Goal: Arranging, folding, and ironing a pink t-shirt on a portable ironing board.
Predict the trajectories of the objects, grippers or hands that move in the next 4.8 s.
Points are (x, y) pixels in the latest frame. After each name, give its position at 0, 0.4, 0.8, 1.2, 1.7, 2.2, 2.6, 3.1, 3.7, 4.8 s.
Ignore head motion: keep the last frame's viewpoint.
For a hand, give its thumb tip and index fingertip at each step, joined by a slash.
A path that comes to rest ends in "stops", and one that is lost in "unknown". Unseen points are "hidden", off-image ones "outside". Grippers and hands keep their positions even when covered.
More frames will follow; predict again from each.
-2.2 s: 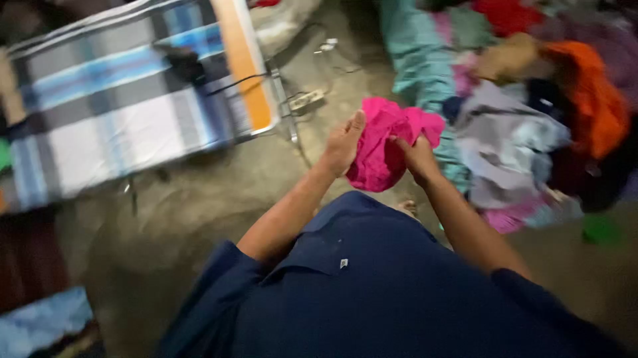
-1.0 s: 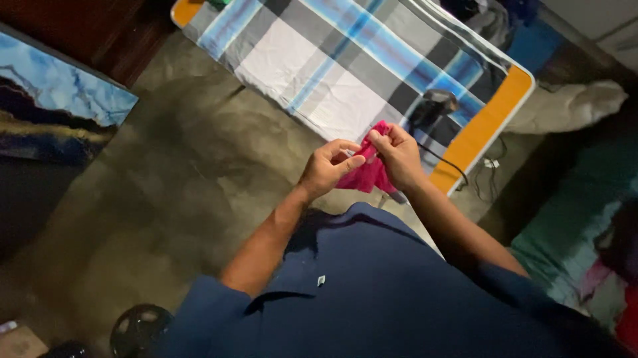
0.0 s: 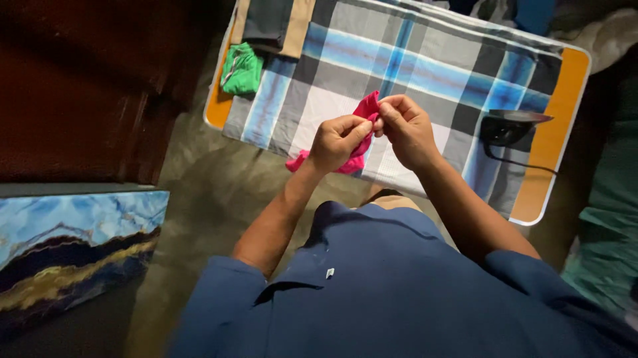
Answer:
pink t-shirt: (359, 134) (357, 119) (353, 125) (356, 102) (376, 52) (403, 61) (410, 69) (421, 90) (377, 76) (406, 69)
left hand: (367, 127)/(375, 128) (364, 95)/(363, 100) (370, 104)/(363, 96) (376, 66)/(370, 60) outside (395, 62)/(404, 57) (412, 146)/(422, 137) (394, 156)/(386, 149) (308, 48)/(315, 49) (399, 96)/(405, 83)
right hand: (387, 106)/(380, 105) (380, 94)/(381, 87) (380, 97)/(383, 88) (380, 90)/(387, 81) (476, 66)/(487, 62) (405, 94)/(400, 86) (365, 60)/(366, 46) (397, 49)/(399, 36) (449, 48)/(439, 50) (401, 35)/(410, 58)

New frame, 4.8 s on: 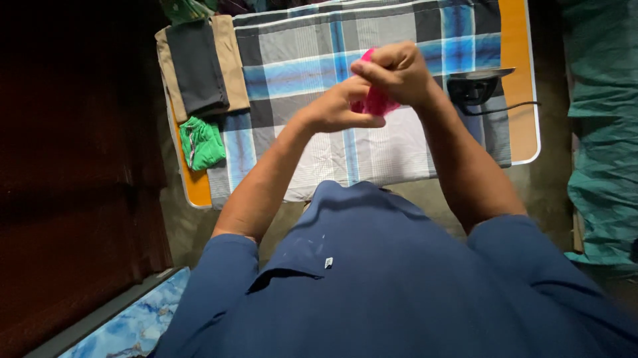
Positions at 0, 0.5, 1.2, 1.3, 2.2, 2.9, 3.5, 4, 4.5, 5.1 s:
pink t-shirt: (377, 97) (351, 105) (307, 57) (304, 51) (304, 63) (326, 76) (356, 80) (314, 92) (302, 71) (289, 67)
left hand: (381, 126)/(381, 110) (345, 49)/(349, 77) (320, 49)/(316, 63) (333, 59)/(328, 77) (318, 52)/(318, 63) (311, 67)/(268, 37) (339, 94)/(337, 110) (318, 72)/(322, 49) (314, 76)/(297, 38) (291, 61)/(288, 35)
right hand: (359, 68)/(376, 84) (372, 56)/(398, 41) (361, 96)/(371, 75) (322, 135)/(327, 91) (346, 91)/(339, 85) (362, 62)/(348, 63) outside (351, 81)/(344, 78) (319, 115)/(313, 115) (328, 89)/(315, 92)

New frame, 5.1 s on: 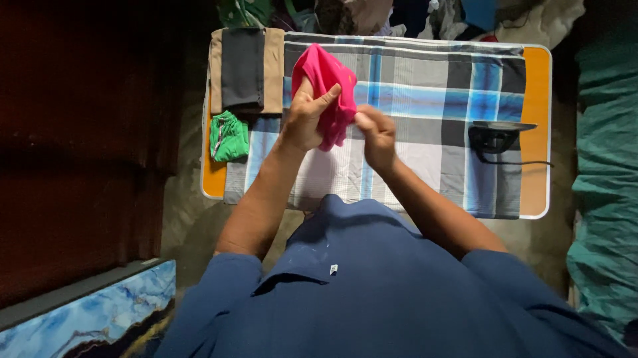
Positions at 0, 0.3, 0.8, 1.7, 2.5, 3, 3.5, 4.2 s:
pink t-shirt: (329, 92) (343, 93) (350, 106) (358, 115) (411, 112) (390, 122) (387, 129) (386, 127)
left hand: (333, 86)/(334, 64) (331, 87)/(322, 52) (370, 119)/(360, 81) (354, 113)/(329, 78) (349, 106)/(343, 109) (341, 166)/(319, 156) (334, 172)/(324, 165) (320, 161)/(315, 156)
right hand: (360, 116)/(347, 117) (359, 123)/(358, 112) (344, 135)/(335, 120) (393, 100)/(383, 110) unknown

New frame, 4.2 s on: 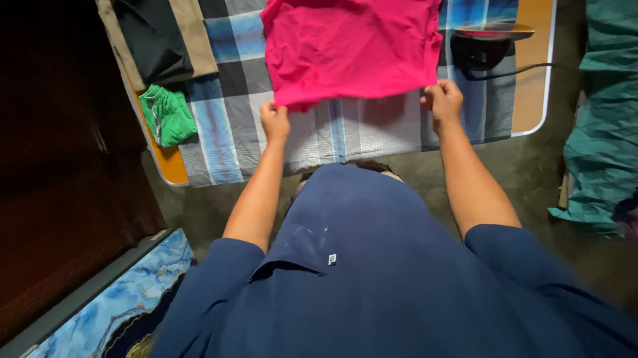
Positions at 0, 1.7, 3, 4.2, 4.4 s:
pink t-shirt: (351, 48) hidden (326, 50) (335, 78) (328, 75)
right hand: (428, 86)/(432, 85) outside (399, 85)/(403, 87) (405, 89)/(415, 92) (400, 15)/(412, 18)

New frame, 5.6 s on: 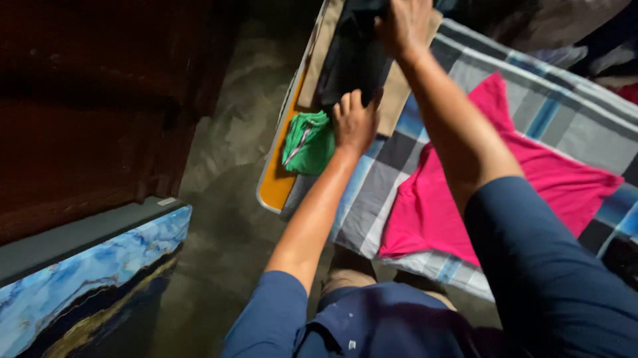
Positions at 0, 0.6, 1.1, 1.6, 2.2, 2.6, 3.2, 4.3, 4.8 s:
pink t-shirt: (493, 194) (493, 194) (493, 194) (466, 202) (477, 217) (485, 225) stops
folded dark gray garment: (357, 48) (349, 45) (346, 51) (317, 66) stops
left hand: (376, 110)/(378, 90) (362, 115)/(365, 101) (359, 119)/(355, 104) (397, 148)/(396, 141) (441, 151)/(442, 143) (458, 135)/(462, 120) (468, 127)/(456, 126) (467, 132)/(451, 124) (469, 142)/(462, 135)

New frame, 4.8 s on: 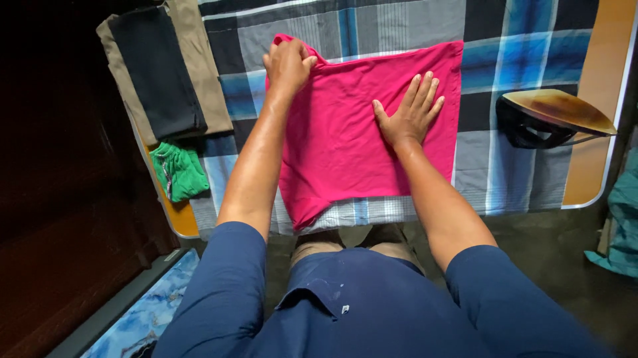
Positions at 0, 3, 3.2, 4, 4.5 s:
pink t-shirt: (365, 129) (387, 135) (403, 137) (398, 141) (395, 149)
right hand: (373, 101)/(421, 75) (465, 202)/(468, 207) (465, 202)/(468, 207) (467, 203)/(471, 208) (469, 207)/(477, 208)

